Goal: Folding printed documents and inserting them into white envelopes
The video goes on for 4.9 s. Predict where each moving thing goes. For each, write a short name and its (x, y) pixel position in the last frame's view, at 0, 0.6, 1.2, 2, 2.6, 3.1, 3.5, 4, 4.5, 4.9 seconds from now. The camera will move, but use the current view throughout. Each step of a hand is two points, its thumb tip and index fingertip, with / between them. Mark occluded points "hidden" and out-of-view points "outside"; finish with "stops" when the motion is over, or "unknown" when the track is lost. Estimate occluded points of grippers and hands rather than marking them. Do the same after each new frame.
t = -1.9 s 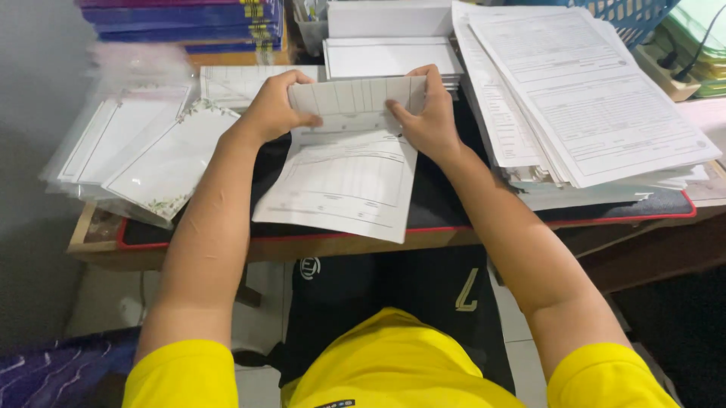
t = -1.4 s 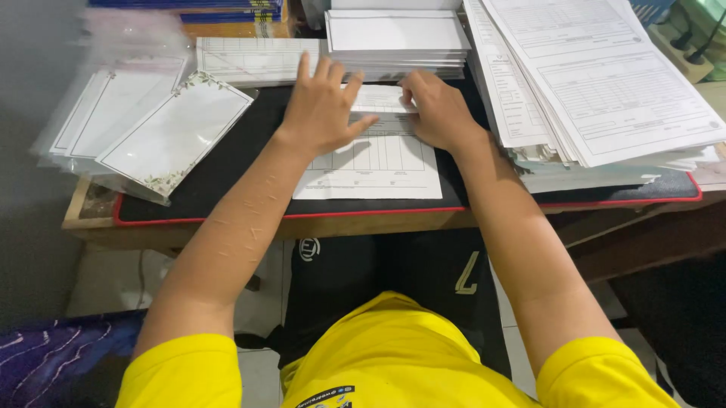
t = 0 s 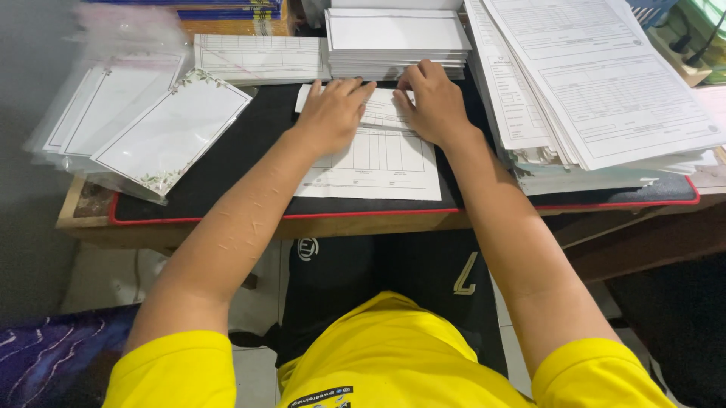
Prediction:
left hand: (362, 107)/(373, 84) (330, 110)/(339, 94) (330, 117)/(332, 97) (330, 120)/(331, 98) (330, 120)/(333, 97) (375, 118)/(382, 92) (375, 120)/(386, 94) (375, 120)/(386, 95) (374, 121)/(386, 97) (378, 122)/(377, 89)
right hand: (398, 93)/(406, 87) (397, 100)/(406, 97) (397, 100)/(409, 96) (394, 110)/(408, 96) (394, 110)/(410, 97) (393, 111)/(409, 97) (413, 83)/(413, 83) (410, 99)/(411, 95) (399, 82)/(404, 82) (380, 119)/(387, 86)

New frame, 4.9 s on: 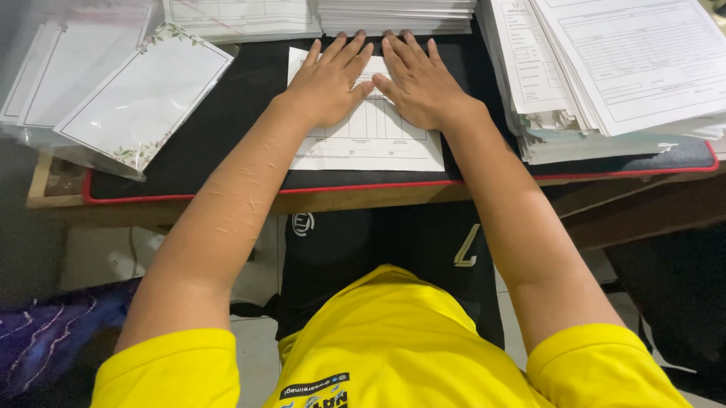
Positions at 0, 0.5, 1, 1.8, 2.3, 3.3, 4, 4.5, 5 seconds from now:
printed paper form: (365, 111) (364, 111) (362, 110) (363, 108) (362, 36) (352, 119) stops
left hand: (374, 83)/(373, 45) (365, 82)/(358, 42) (324, 79)/(301, 41) (313, 77)/(297, 45) (253, 54)/(254, 65) (383, 140)/(377, 105) (379, 152)/(366, 111) (378, 158)/(368, 115) (377, 163)/(368, 120)
right hand: (377, 80)/(385, 40) (392, 78)/(403, 37) (404, 79)/(425, 39) (407, 85)/(426, 58) (430, 69)/(446, 72) (419, 107)/(420, 108) (452, 88)/(438, 96) (453, 90)/(434, 96) (447, 98)/(427, 96)

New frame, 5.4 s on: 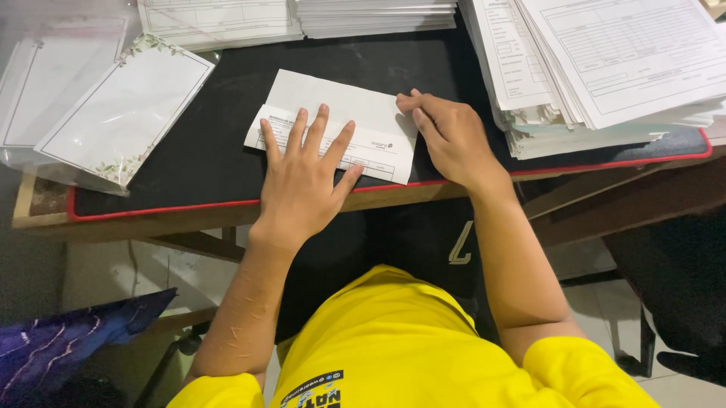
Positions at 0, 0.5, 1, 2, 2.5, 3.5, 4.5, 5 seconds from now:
printed paper form: (335, 126) (333, 126) (333, 127) (333, 125) (339, 125) (339, 126) (345, 121) (316, 76)
left hand: (363, 167)/(353, 123) (363, 166)/(353, 124) (363, 166)/(353, 123) (355, 157)/(332, 110) (320, 138)/(285, 96) (370, 155)/(362, 111) (281, 133)/(296, 108) (265, 55)/(251, 27)
right hand: (416, 111)/(399, 106) (387, 134)/(380, 111) (369, 124)/(374, 87) (354, 138)/(369, 91) (375, 146)/(396, 95) (367, 164)/(376, 117) (402, 179)/(395, 142) (386, 48)/(395, 38)

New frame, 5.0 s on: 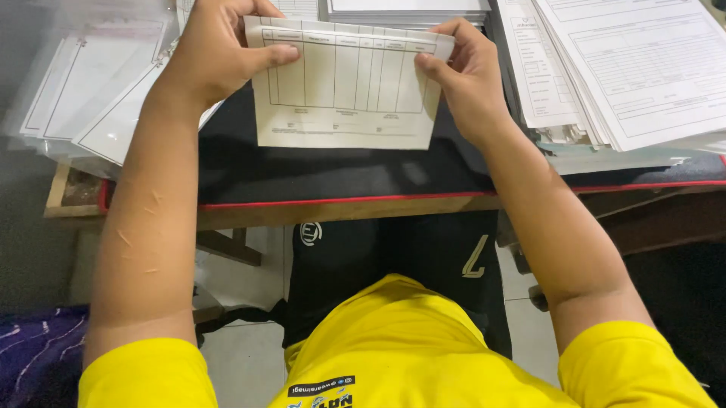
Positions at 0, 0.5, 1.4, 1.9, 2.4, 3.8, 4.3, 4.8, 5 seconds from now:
printed paper form: (347, 83) (363, 76) (354, 97) (354, 100) (353, 100) (340, 99) (341, 103) (351, 105) (356, 103)
left hand: (300, 61)/(288, 33) (362, 88)/(352, 28) (377, 119)/(374, 72) (369, 97)/(367, 79) (367, 97)/(370, 80) unknown
right hand: (417, 60)/(426, 51) (401, 71)/(415, 62) (403, 101)/(406, 93) (408, 101)/(404, 90) (407, 105)/(405, 92) (394, 85)/(406, 86) (397, 89)/(367, 77) (388, 103)/(365, 107) (388, 107)/(369, 106)

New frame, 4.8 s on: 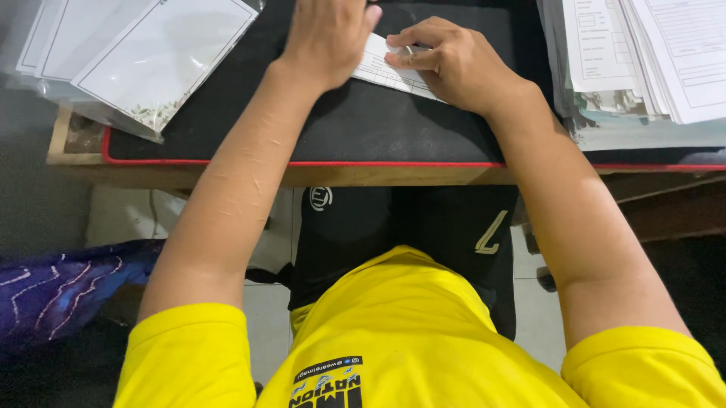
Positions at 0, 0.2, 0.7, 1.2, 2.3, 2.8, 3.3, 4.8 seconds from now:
printed paper form: (370, 60) (376, 58) (374, 64) (374, 70) (368, 62) (364, 62) (369, 55) (405, 56)
left hand: (382, 21)/(379, 7) (399, 52)/(401, 11) (362, 55)/(352, 4) (348, 47)/(351, 5) (436, 105)/(444, 50) (325, 45)/outside outside outside
right hand: (411, 59)/(386, 62) (411, 64)/(390, 61) (455, 100)/(432, 66) (319, 84)/(353, 24) (425, 129)/(444, 67) (416, 101)/(440, 55) (406, 21)/(428, 25) (412, 90)/(434, 55)

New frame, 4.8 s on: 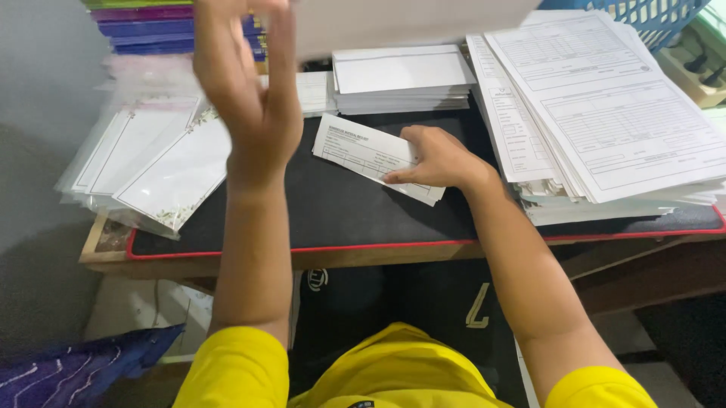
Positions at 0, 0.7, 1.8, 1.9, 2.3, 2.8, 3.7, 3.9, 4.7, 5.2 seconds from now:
printed paper form: (380, 158) (384, 76) (375, 42) (383, 53) (389, 46) (373, 53) (398, 65) (409, 59) (420, 78) (401, 103)
white envelope: (408, 20) (357, 187) (349, 142) (348, 142) (349, 134) (337, 121) (338, 91) (359, 106) (350, 104) (356, 116)
left hand: (300, 25)/(305, 24) (336, 199)/(334, 175) (338, 92)/(349, 83) (335, 91)/(345, 83) (388, 150)/(378, 116) (369, 131)/(360, 123) (388, 106)/(374, 104) (408, 116)/(394, 115) (394, 134)/(382, 118) (383, 125)/(376, 109)
right hand: (388, 183)/(404, 155) (407, 119)/(426, 114) (399, 97)/(407, 91) (399, 98)/(408, 95) (403, 92)/(415, 88) (395, 99)/(404, 95) (412, 101)/(405, 86) (416, 72)/(401, 83) (421, 65)/(413, 46) (401, 96)/(401, 61)

